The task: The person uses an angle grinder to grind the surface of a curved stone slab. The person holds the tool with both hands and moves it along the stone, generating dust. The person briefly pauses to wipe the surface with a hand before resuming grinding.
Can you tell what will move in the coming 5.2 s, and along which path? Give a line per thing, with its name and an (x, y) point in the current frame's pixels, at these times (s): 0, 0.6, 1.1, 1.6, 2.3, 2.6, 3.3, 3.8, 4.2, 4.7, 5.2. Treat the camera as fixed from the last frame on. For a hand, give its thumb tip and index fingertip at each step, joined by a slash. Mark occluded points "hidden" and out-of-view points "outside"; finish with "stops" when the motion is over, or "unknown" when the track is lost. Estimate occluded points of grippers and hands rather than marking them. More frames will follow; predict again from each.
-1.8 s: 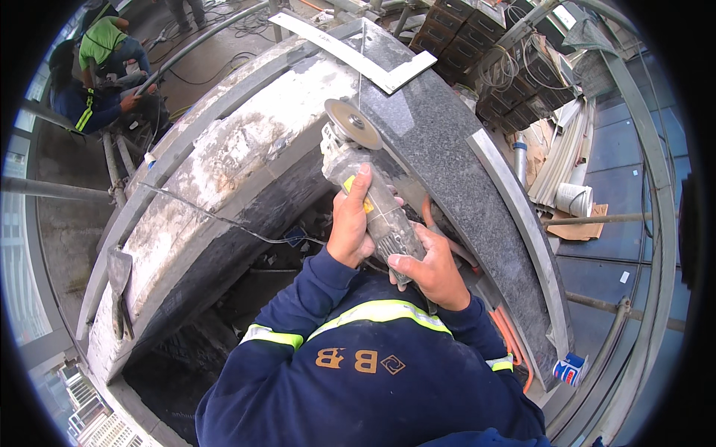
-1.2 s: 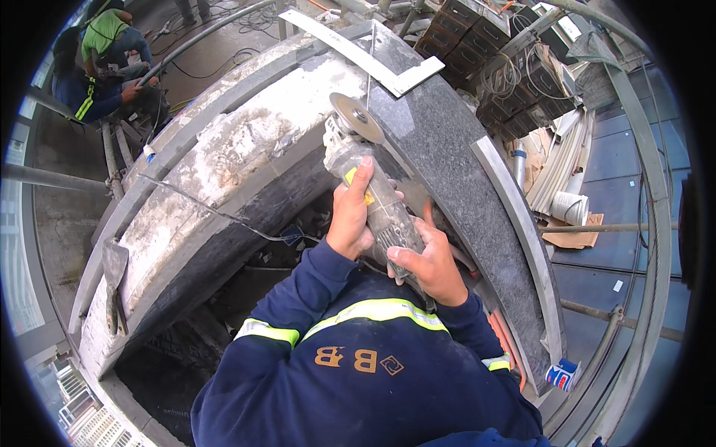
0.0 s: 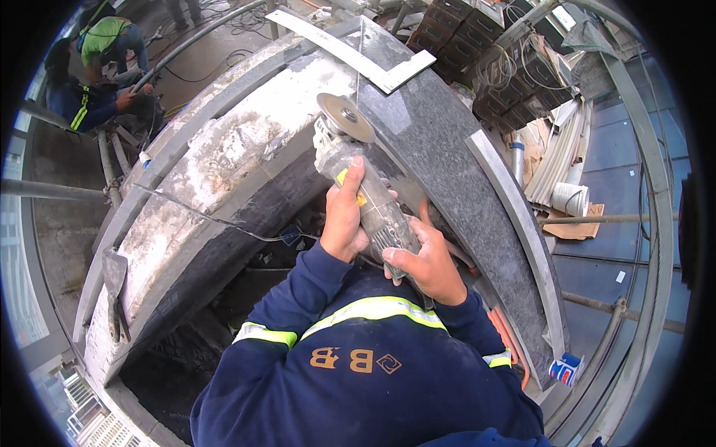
dusty grey angle grinder: (366, 190) (374, 198) (367, 193) (360, 184) (351, 171) (363, 187) (368, 196) (361, 186) (358, 180) (351, 172) (359, 184)
left hand: (354, 160)/(373, 173) (360, 170)/(382, 183) (356, 164)/(375, 177) (343, 153)/(369, 169) (333, 144)/(355, 158) (341, 159)/(371, 180) (352, 174)/(376, 190) (345, 161)/(373, 181) (340, 154)/(367, 172) (330, 142)/(357, 161) (332, 153)/(354, 168)
right hand: (385, 254)/(383, 223) (393, 266)/(391, 234) (387, 257)/(386, 229) (379, 245)/(377, 222) (369, 232)/(367, 210) (381, 254)/(381, 233) (389, 267)/(389, 246) (383, 256)/(381, 233) (377, 248)/(376, 226) (370, 235)/(368, 214) (374, 256)/(376, 231)

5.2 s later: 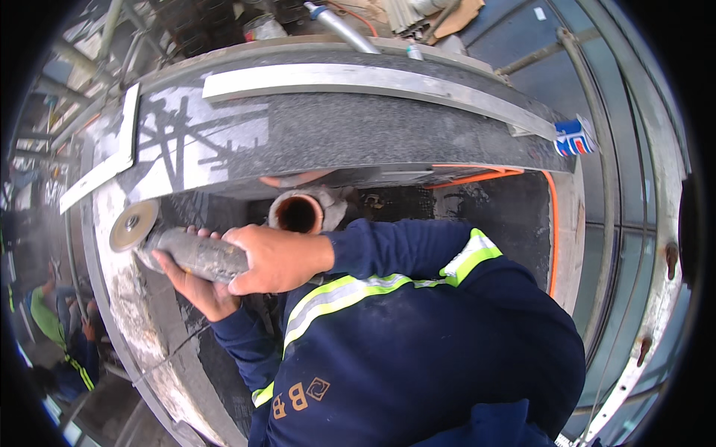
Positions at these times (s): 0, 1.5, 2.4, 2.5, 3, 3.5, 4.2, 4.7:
dusty grey angle grinder: (182, 248) (188, 244) (172, 241) (174, 242) (192, 244) (204, 244) (200, 244) (194, 241)
left hand: (152, 253)/(181, 230) (162, 246)/(198, 216) (151, 238)/(177, 217) (150, 240)/(178, 215) (166, 246)/(205, 216) (177, 246)/(217, 217) (173, 243)/(207, 216) (170, 241)/(200, 215)
right hand: (235, 288)/(230, 257) (237, 278)/(227, 251) (212, 272)/(208, 251) (215, 272)/(210, 250) (243, 278)/(235, 254) (259, 281)/(250, 259) (255, 277)/(247, 257) (245, 277)/(238, 255)

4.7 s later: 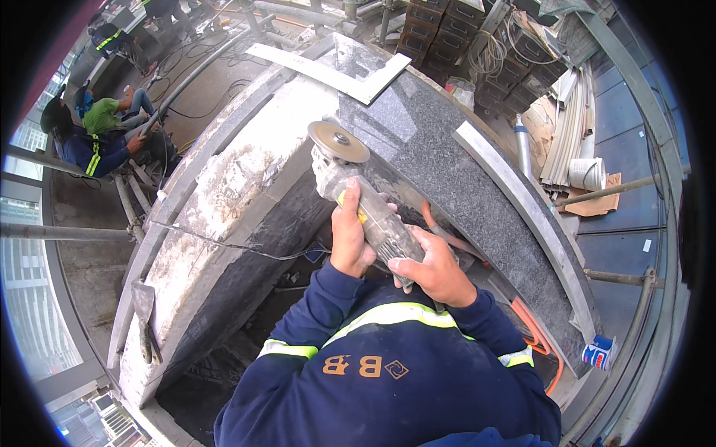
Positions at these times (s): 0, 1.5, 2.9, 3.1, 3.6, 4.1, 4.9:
dusty grey angle grinder: (366, 202) (356, 193) (377, 212) (374, 208) (365, 199) (357, 190) (351, 184)
left hand: (345, 181)/(373, 189) (334, 169)/(363, 176) (360, 192)/(383, 197) (356, 187)/(379, 194) (346, 180)/(372, 187) (337, 170)/(362, 175) (330, 161)/(354, 167)
right hand: (391, 263)/(389, 244) (380, 248)/(379, 232) (406, 273)/(401, 254) (403, 268)/(397, 250) (391, 258)/(388, 238) (384, 250)/(378, 225) (375, 237)/(372, 222)

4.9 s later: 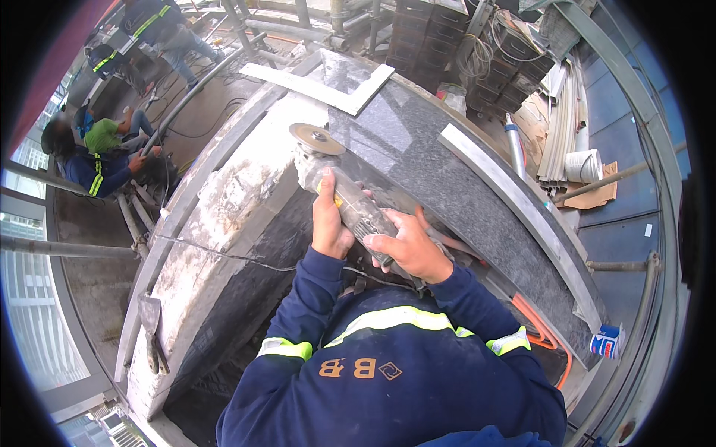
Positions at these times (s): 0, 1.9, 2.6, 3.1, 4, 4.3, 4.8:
dusty grey angle grinder: (343, 191) (375, 223) (363, 209) (358, 203) (376, 220) (385, 228) (386, 229)
left hand: (322, 171)/(346, 176) (353, 202)/(382, 209) (344, 186)/(366, 191) (338, 180)/(361, 185) (354, 198)/(383, 205) (369, 207)/(388, 209) (367, 207)/(390, 211)
right hand: (368, 240)/(365, 226) (404, 277)/(397, 256) (390, 259)/(387, 244) (384, 252)/(380, 236) (404, 272)/(398, 253) (417, 282)/(408, 261) (416, 283)/(408, 262)

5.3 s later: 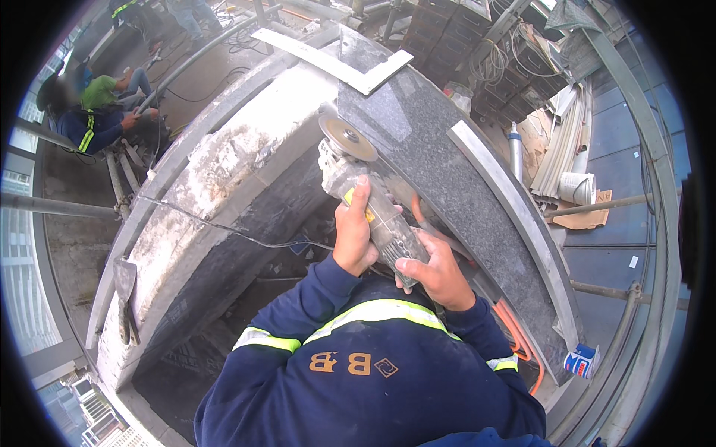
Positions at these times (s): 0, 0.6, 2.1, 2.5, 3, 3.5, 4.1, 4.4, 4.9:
dusty grey angle grinder: (374, 203) (366, 193) (387, 219) (384, 216) (375, 208) (366, 195) (361, 182) (364, 186) (377, 209)
left hand: (357, 178)/(380, 189) (348, 168)/(371, 177) (370, 197)/(391, 205) (366, 193)/(388, 203) (358, 186)/(381, 196) (354, 173)/(373, 183) (350, 161)/(367, 170) (353, 165)/(368, 172) (366, 184)/(382, 192)
right hand: (399, 262)/(393, 241) (390, 248)/(384, 227) (414, 283)/(405, 255) (409, 279)/(402, 251) (398, 271)/(394, 244) (389, 253)/(384, 227) (386, 238)/(380, 224) (388, 244)/(383, 227) (404, 267)/(396, 244)

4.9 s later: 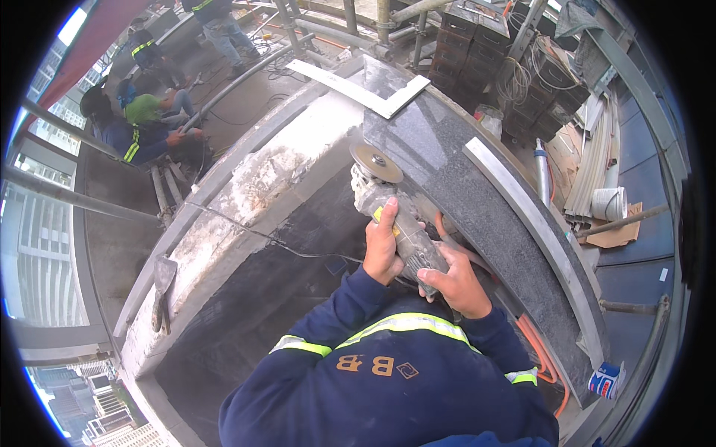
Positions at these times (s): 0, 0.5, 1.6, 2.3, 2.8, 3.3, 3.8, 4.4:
dusty grey angle grinder: (399, 221) (406, 232) (392, 211) (392, 210) (407, 232) (412, 236) (406, 227) (400, 219)
left hand: (389, 199)/(406, 207) (396, 212)/(412, 220) (380, 190)/(399, 198) (378, 188)/(398, 199) (393, 210)/(414, 222) (397, 216)/(420, 230) (394, 207)/(410, 217) (395, 200)/(404, 208)
right hand: (421, 273)/(417, 254) (429, 288)/(424, 263) (413, 260)/(409, 238) (413, 259)/(409, 242) (430, 288)/(425, 264) (436, 294)/(430, 267) (429, 282)/(423, 258) (421, 270)/(415, 249)

